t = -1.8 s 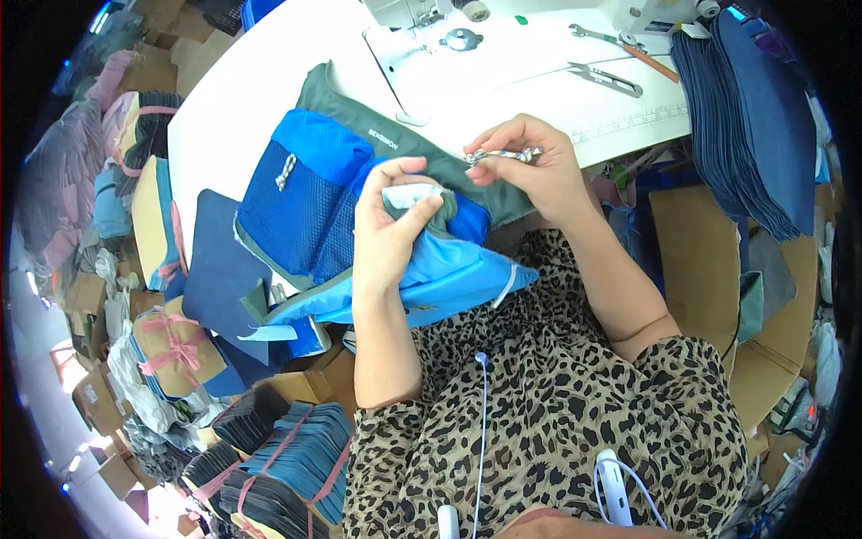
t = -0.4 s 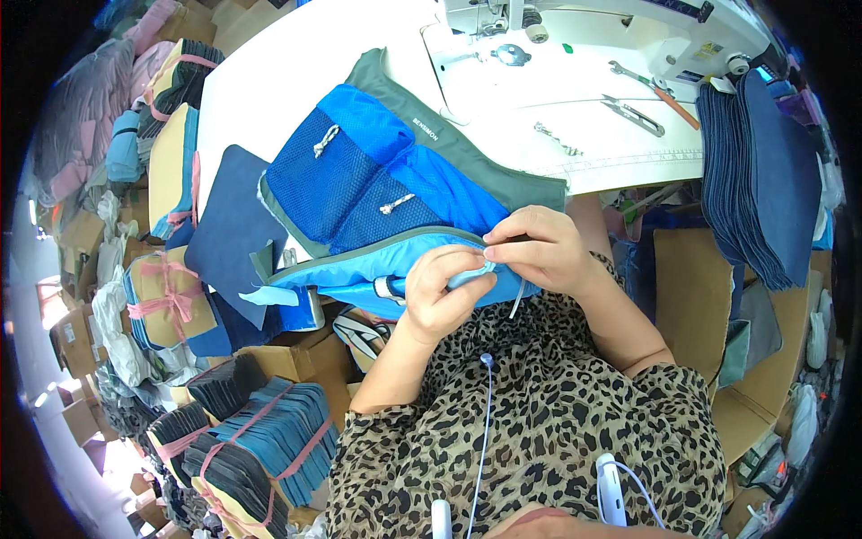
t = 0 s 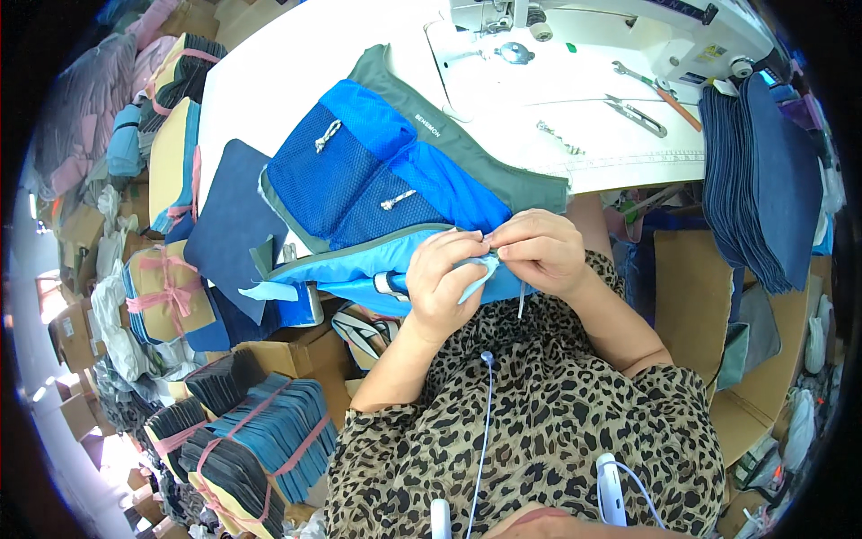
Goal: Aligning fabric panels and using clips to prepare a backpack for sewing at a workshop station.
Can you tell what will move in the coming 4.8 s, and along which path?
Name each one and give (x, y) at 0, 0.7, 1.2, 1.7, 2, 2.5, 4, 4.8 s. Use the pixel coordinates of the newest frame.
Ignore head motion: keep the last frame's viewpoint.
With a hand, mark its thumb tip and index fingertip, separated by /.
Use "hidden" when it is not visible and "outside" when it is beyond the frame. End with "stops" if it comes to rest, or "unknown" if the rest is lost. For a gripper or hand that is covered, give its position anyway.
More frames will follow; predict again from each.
zipper slider with braided cord pull: (559, 137) (559, 137) (559, 137) (559, 137) (559, 137) (559, 137) (515, 199) (520, 198)
left hand: (487, 262)/(482, 265) (479, 264)/(474, 270) (479, 265)/(479, 269) (478, 265)/(478, 264) (484, 261)/(476, 258) (463, 224)/(455, 217) (471, 217)/(467, 208) (478, 213)/(470, 207)
right hand: (501, 254)/(506, 250) (498, 255)/(501, 252) (501, 258)/(501, 252) (502, 250)/(503, 244) (502, 246)/(505, 242) (554, 140)/(565, 119) (502, 205)/(495, 198) (505, 208)/(501, 201)

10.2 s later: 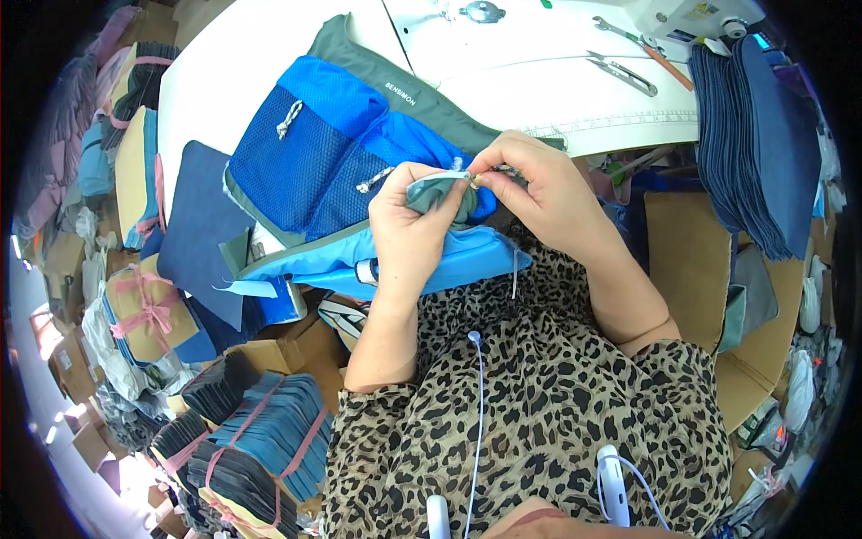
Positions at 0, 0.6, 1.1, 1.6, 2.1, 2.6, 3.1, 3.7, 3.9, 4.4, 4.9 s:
left hand: (465, 182)/(453, 185) (461, 179)/(449, 182) (460, 174)/(449, 178) (462, 176)/(450, 180) (463, 175)/(451, 179) (463, 185)/(452, 178) (469, 187)/(460, 174) (463, 187)/(461, 173) (467, 186)/(466, 172) stops
right hand: (488, 176)/(482, 168) (485, 177)/(479, 169) (483, 185)/(476, 170) (484, 183)/(481, 175) (494, 183)/(482, 172) (498, 184)/(486, 174) (495, 189)/(484, 180) (497, 192)/(486, 177) (500, 191)/(490, 179) (495, 183)/(482, 172) (495, 182)/(484, 173)

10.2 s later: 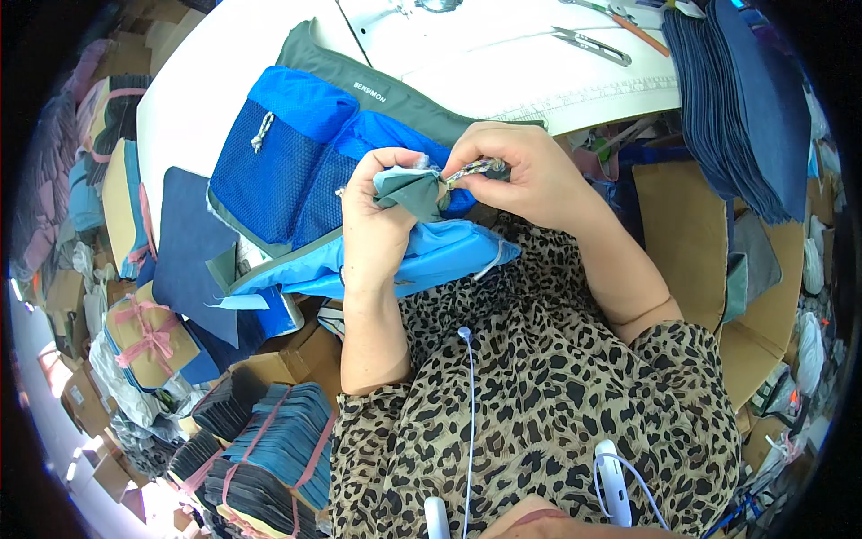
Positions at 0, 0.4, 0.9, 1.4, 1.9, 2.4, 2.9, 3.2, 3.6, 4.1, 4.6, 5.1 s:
blue and grey-green backpack panel: (331, 179) (333, 179) (333, 178) (336, 176) (333, 180) (342, 175) (339, 170) (330, 172) (320, 177) (325, 171) (311, 190) (308, 189)
zipper slider with braided cord pull: (474, 167) (478, 165) (477, 164) (479, 160) (396, 150) (386, 151) (386, 152) (386, 150) (367, 153) (368, 147) (329, 139) (357, 127)
left hand: (446, 190)/(422, 155) (435, 175)/(418, 146) (437, 181)/(420, 147) (441, 185)/(432, 155) (414, 185)/(398, 160) (406, 184)/(388, 159) (409, 185)/(391, 163) (407, 184)/(392, 164) (391, 190)/(376, 165) (392, 181)/(378, 156) (353, 172)/(338, 153) (375, 162)/(356, 141)
right hand: (468, 183)/(456, 175) (469, 179)/(456, 168) (462, 178)/(457, 167) (472, 179)/(452, 149) (497, 168)/(496, 155) (555, 151)/(534, 128) (528, 152)/(503, 139) (514, 163)/(497, 166) (461, 182)/(456, 170) (521, 159)/(535, 143) (410, 150)/(401, 147) (415, 160)/(404, 155)

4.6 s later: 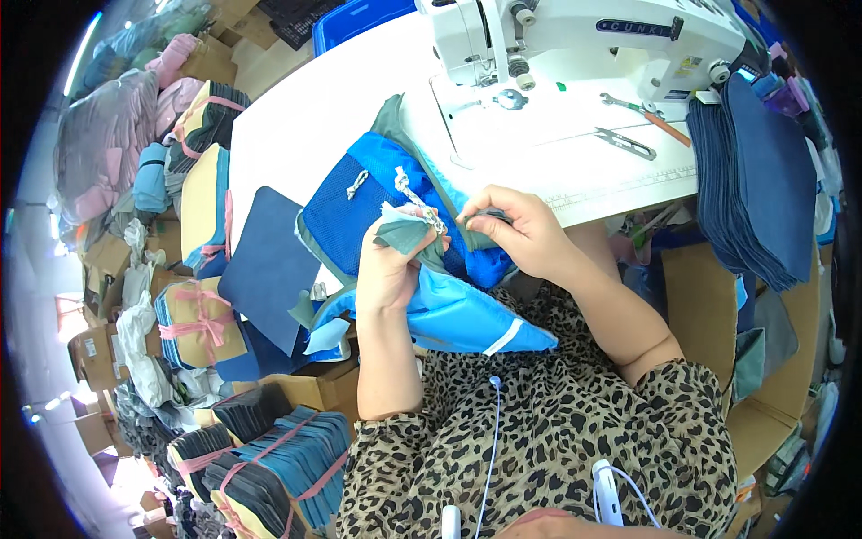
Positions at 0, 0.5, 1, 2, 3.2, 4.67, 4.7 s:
zipper slider with braided cord pull: (418, 201) (439, 196) (451, 201) (474, 223) (479, 226) (492, 225) (492, 226)
left hand: (431, 229)/(422, 213) (449, 225)/(436, 207) (456, 228)/(448, 210) (466, 242)/(468, 227) (468, 243)/(473, 228) (476, 246)/(477, 233) (476, 245)/(478, 233)
right hand: (476, 221)/(469, 217) (478, 229)/(470, 223) (481, 238)/(486, 210) (485, 250)/(485, 222) (490, 252)/(492, 225) stops

